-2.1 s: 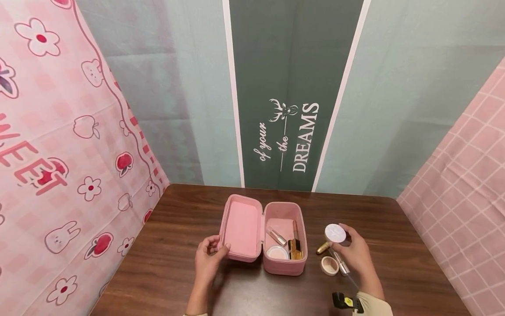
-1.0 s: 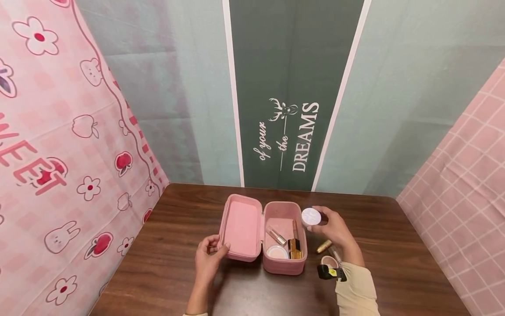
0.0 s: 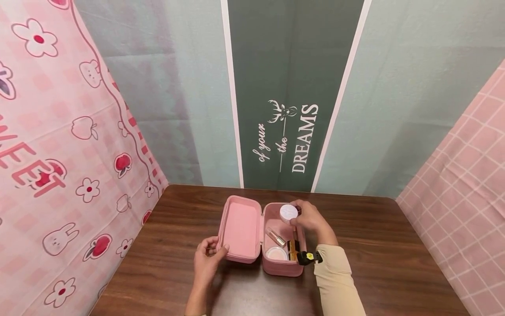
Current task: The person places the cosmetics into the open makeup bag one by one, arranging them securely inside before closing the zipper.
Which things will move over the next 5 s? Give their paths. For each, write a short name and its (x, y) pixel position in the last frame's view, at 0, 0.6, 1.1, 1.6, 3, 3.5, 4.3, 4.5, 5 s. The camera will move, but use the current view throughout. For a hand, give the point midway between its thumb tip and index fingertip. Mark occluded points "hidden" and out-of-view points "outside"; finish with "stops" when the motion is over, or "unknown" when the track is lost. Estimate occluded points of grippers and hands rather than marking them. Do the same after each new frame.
round jar with white lid: (289, 212) (280, 216) (278, 225) (278, 224) (282, 228) stops
right hand: (296, 217) (287, 221) (284, 222) (280, 225) (306, 247) (319, 256) (332, 260) (334, 263) (344, 273)

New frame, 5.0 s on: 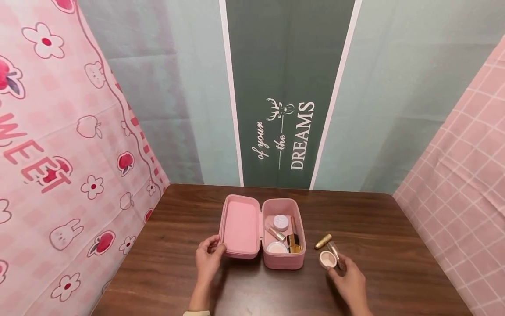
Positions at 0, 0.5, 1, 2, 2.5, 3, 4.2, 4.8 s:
small beige cream jar: (327, 259) (328, 259) (328, 259) (327, 251) (324, 231) (310, 223) (291, 212) (283, 211)
right hand: (342, 266) (339, 265) (335, 264) (335, 255) (331, 235) (316, 227) (297, 216) (289, 214)

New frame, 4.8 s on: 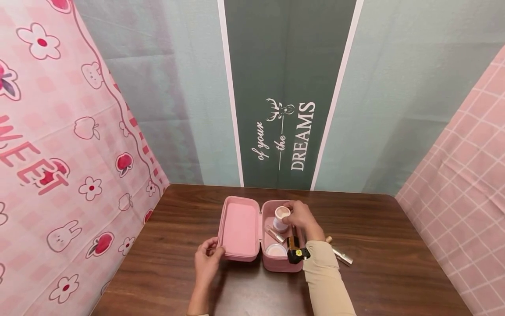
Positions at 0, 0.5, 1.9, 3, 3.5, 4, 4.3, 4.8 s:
right hand: (289, 216) (287, 217) (296, 230) (323, 242) (333, 248) (341, 250) (343, 253) (345, 257)

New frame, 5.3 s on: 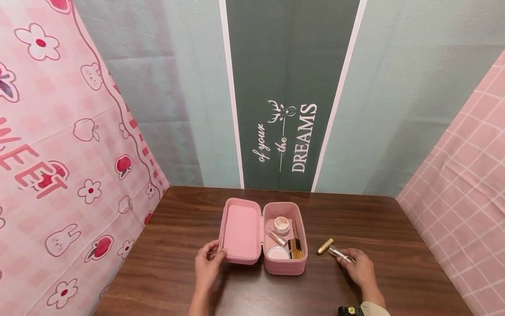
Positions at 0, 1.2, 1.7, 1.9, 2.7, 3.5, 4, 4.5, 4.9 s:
silver tube with clear cap: (341, 255) (340, 238) (332, 227) (327, 223) (314, 212) (302, 211) (297, 211) (290, 229) (290, 229)
right hand: (349, 259) (351, 244) (341, 232) (337, 228) (321, 216) (308, 214) (304, 214) (304, 217) (299, 226)

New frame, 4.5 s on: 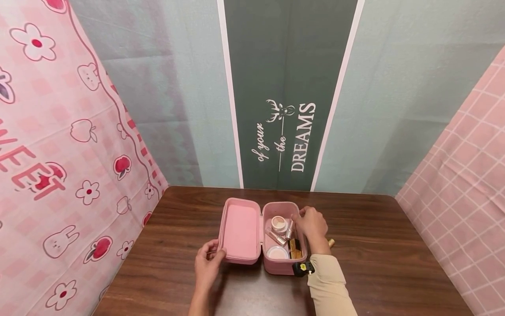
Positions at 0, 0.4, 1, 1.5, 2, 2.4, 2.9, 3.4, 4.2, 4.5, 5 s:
right hand: (304, 216) (298, 225) (307, 231) (321, 237) (328, 247) (334, 251) (337, 250) (333, 250) (339, 249) (341, 246) (341, 241)

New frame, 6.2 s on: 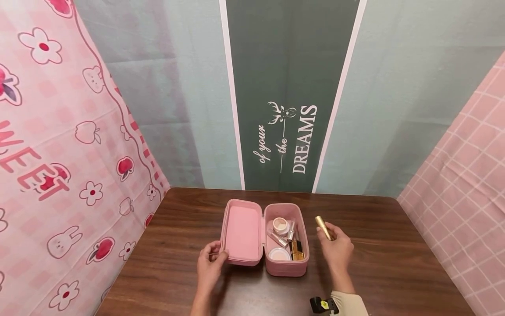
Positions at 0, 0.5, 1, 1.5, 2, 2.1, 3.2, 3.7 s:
gold lipstick tube: (324, 228) (305, 220) (292, 219) (282, 222) (277, 221) (277, 221) (269, 239) (269, 240)
right hand: (330, 228) (310, 222) (298, 220) (286, 224) (279, 227) (279, 228) (276, 240) (288, 241)

